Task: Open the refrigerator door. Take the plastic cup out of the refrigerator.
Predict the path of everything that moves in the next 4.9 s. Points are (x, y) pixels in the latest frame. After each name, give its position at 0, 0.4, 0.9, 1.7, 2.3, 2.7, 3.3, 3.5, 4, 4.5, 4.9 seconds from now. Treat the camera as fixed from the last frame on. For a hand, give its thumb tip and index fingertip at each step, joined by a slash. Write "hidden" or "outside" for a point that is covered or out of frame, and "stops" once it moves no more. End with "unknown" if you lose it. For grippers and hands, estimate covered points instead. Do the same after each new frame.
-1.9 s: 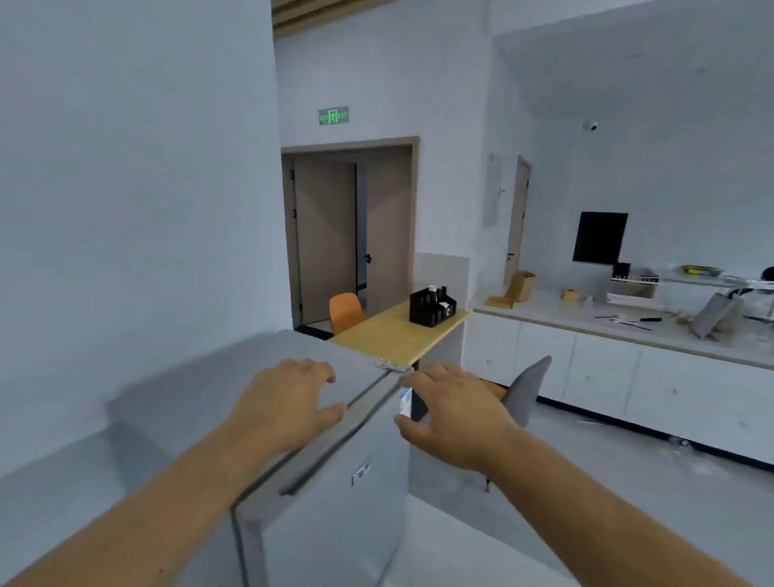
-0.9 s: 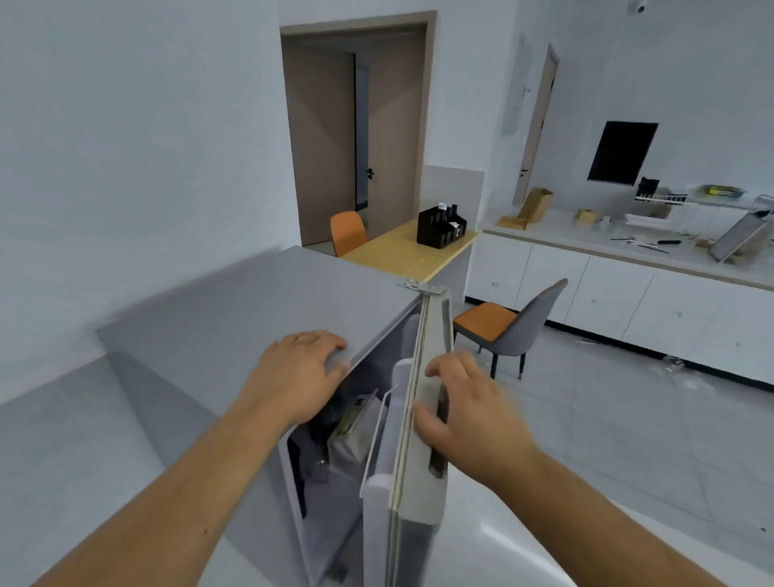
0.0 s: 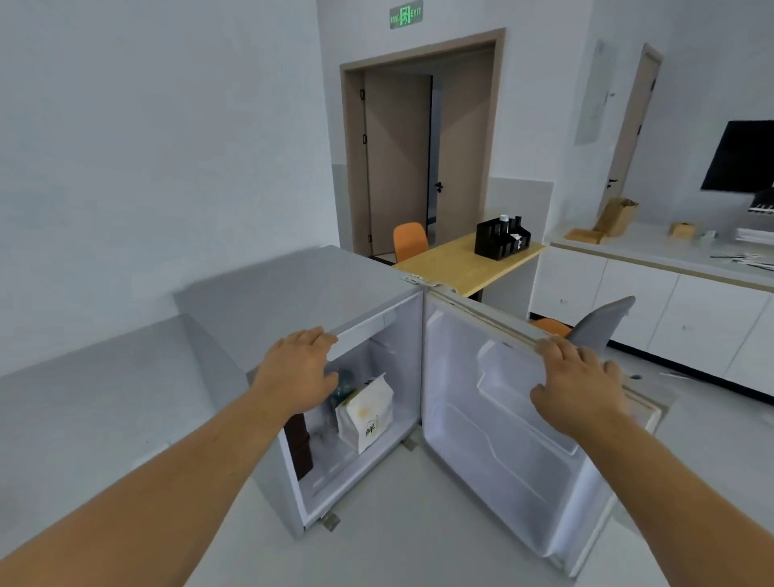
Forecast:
white carton with yellow label: (365, 413) (365, 413) (366, 394) (371, 372) (368, 362) stops
clear plastic cup: hidden hidden hidden (332, 408) (349, 413) (361, 417) (339, 429) (327, 433) (343, 421) (358, 416) (341, 393)
left hand: (337, 372)/(334, 336) (354, 404)/(350, 380) (360, 409)/(349, 396) (388, 401)/(384, 398) (334, 378)/(334, 381) (353, 415)/(349, 417) (335, 442)/(340, 437) (329, 445)/(332, 438) (357, 412)/(340, 411) (367, 422)/(348, 406) (316, 404)/(330, 416)
right hand: (545, 384)/(544, 346) (409, 377)/(410, 363) (355, 386)/(364, 399) (379, 364)/(374, 355) (367, 373)/(358, 369) (380, 411)/(374, 407) (348, 423)/(337, 416) (329, 424)/(319, 423) (370, 428)/(362, 418) (374, 431)/(371, 421) (344, 391)/(339, 392)

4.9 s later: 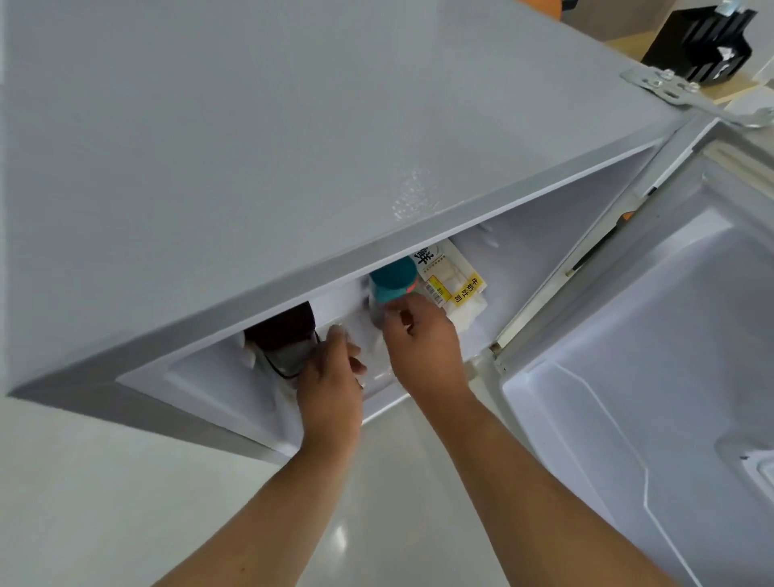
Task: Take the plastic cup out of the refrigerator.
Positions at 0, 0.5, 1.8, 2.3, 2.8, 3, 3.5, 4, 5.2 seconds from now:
clear plastic cup: (386, 320) hidden (404, 332) (404, 332) (408, 334) (404, 337) (464, 357) (476, 375) outside
clear plastic cup: (357, 351) (373, 371) hidden hidden (346, 394) (365, 384) (412, 350) (417, 350) outside
dark brown container: (285, 341) (279, 347) (292, 354) (320, 345) stops
dark brown container: hidden (324, 314) (358, 316) (363, 323) stops
left hand: (335, 330)/(357, 353) (320, 317)/(357, 332) unknown
right hand: (392, 312)/(381, 310) (333, 297)/(341, 315) (360, 372)/(334, 335) (339, 380)/(312, 346) (384, 358)/(389, 331) (393, 350)/(413, 306) (446, 373)/(469, 331) (464, 392)/(486, 352) outside/(364, 554)

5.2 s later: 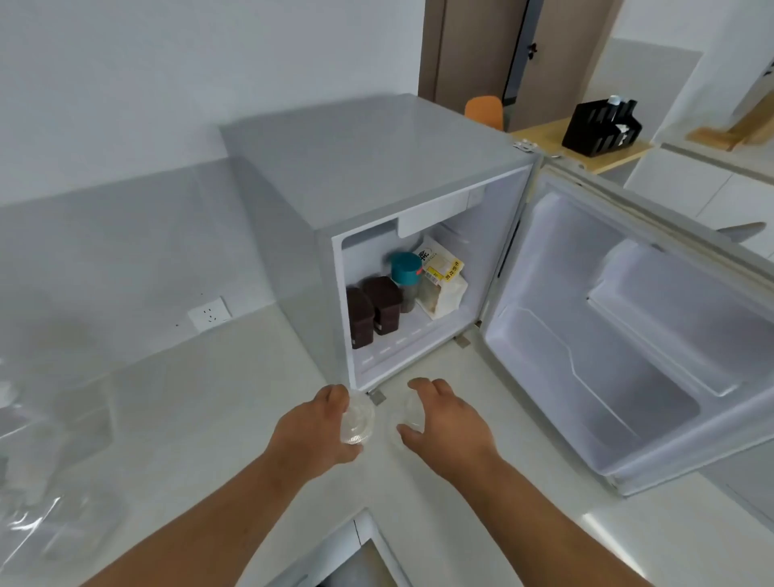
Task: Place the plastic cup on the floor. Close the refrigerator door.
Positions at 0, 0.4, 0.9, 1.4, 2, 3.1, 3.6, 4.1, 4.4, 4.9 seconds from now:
mini refrigerator door: (629, 327) (629, 327) (629, 327) (629, 327) (629, 327) (605, 360) (588, 358) (506, 334) (452, 318) (437, 319)
clear plastic cup: (414, 410) (316, 403) (294, 400) (297, 399) hidden hidden hidden hidden hidden hidden
clear plastic cup: (356, 416) (284, 419) (283, 419) (281, 416) hidden hidden hidden hidden hidden hidden
left hand: (360, 448)/(338, 408) (287, 443)/(268, 410) (281, 441)/(268, 412) (287, 438)/(273, 409) (396, 378)/(390, 360) (443, 190)/(439, 172) (436, 182)/(437, 170) stops
right hand: (400, 424)/(412, 382) (320, 423)/(333, 390) (309, 424)/(320, 395) (310, 424)/(324, 394) (420, 352)/(440, 327) (692, 248)/(722, 227) (687, 260)/(683, 238) (539, 247)/(528, 240) (468, 228)/(464, 214) (428, 213)/(433, 203)

